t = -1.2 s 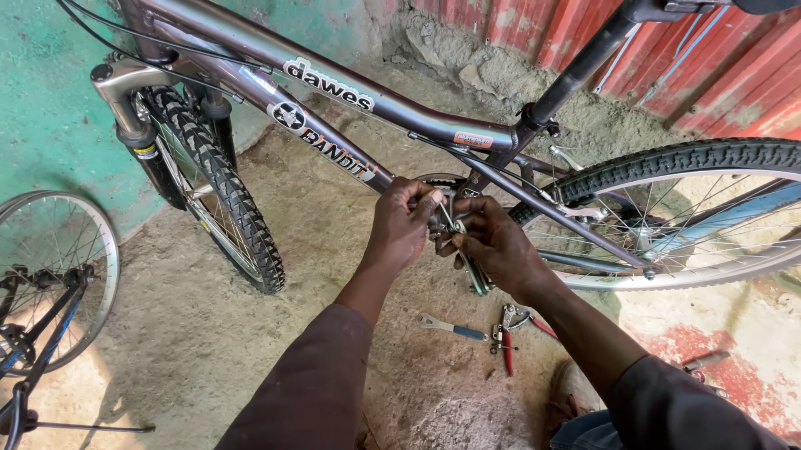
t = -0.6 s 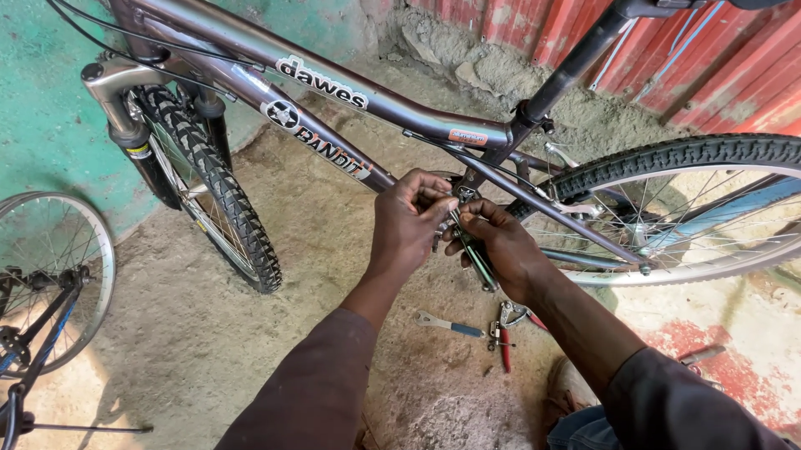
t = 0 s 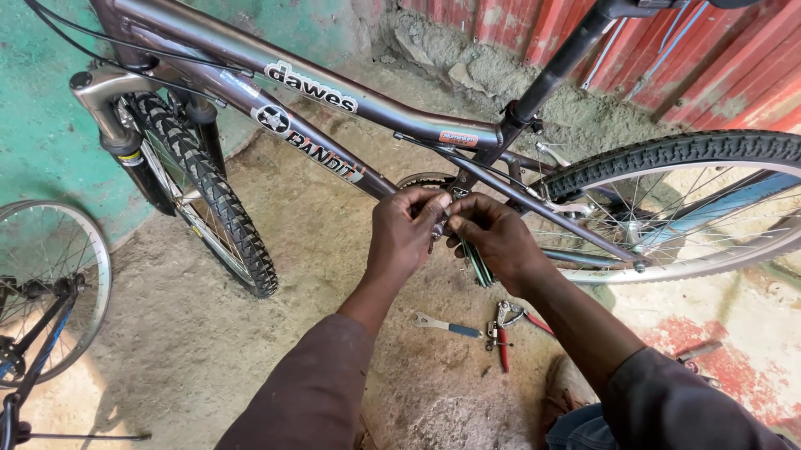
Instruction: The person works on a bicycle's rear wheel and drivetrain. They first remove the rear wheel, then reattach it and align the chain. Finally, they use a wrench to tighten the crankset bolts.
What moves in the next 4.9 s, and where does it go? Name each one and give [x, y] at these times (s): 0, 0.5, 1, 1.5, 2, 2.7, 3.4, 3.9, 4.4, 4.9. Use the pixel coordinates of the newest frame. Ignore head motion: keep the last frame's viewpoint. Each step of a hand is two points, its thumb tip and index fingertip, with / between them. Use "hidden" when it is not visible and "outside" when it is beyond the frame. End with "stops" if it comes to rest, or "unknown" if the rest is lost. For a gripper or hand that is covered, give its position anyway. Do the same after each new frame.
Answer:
folding hex key multi-tool: [472, 255] [442, 245] hidden hidden hidden [394, 191] hidden hidden hidden hidden
left hand: [438, 202]/[437, 197] [434, 207]/[437, 220] [336, 177]/[345, 182] [339, 161]/[364, 160] [339, 160]/[365, 161] [338, 158]/[365, 159] [338, 161]/[364, 161] [340, 164]/[368, 163] [355, 179]/[391, 177] [358, 179]/[392, 177]
right hand: [454, 217]/[453, 210] [439, 240]/[437, 253] [412, 195]/[419, 210] [383, 181]/[397, 183] [387, 175]/[393, 188] [389, 173]/[389, 189] [387, 175]/[386, 177] [399, 169]/[402, 183] [418, 192]/[419, 198] [419, 188]/[418, 197]

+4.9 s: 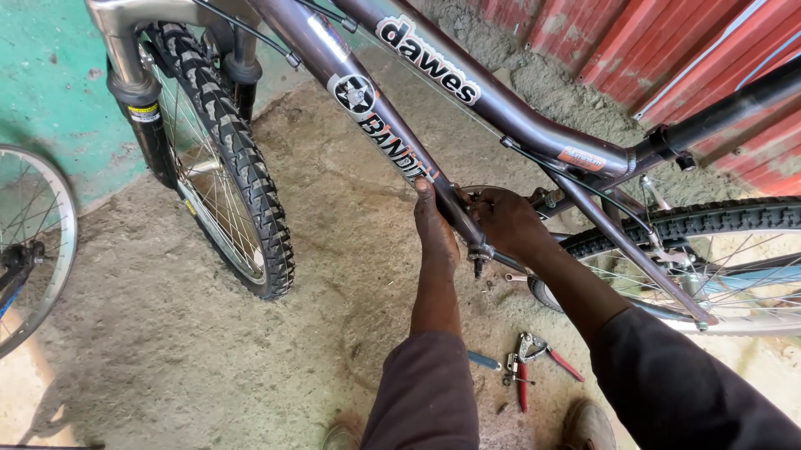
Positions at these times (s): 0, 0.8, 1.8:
folding hex key multi-tool: hidden [534, 261] [603, 245]
left hand: [422, 182]/[457, 186] [461, 206]/[472, 216] [564, 275]/[568, 256]
right hand: [482, 203]/[476, 212] [522, 210]/[502, 221] [652, 234]/[616, 245]

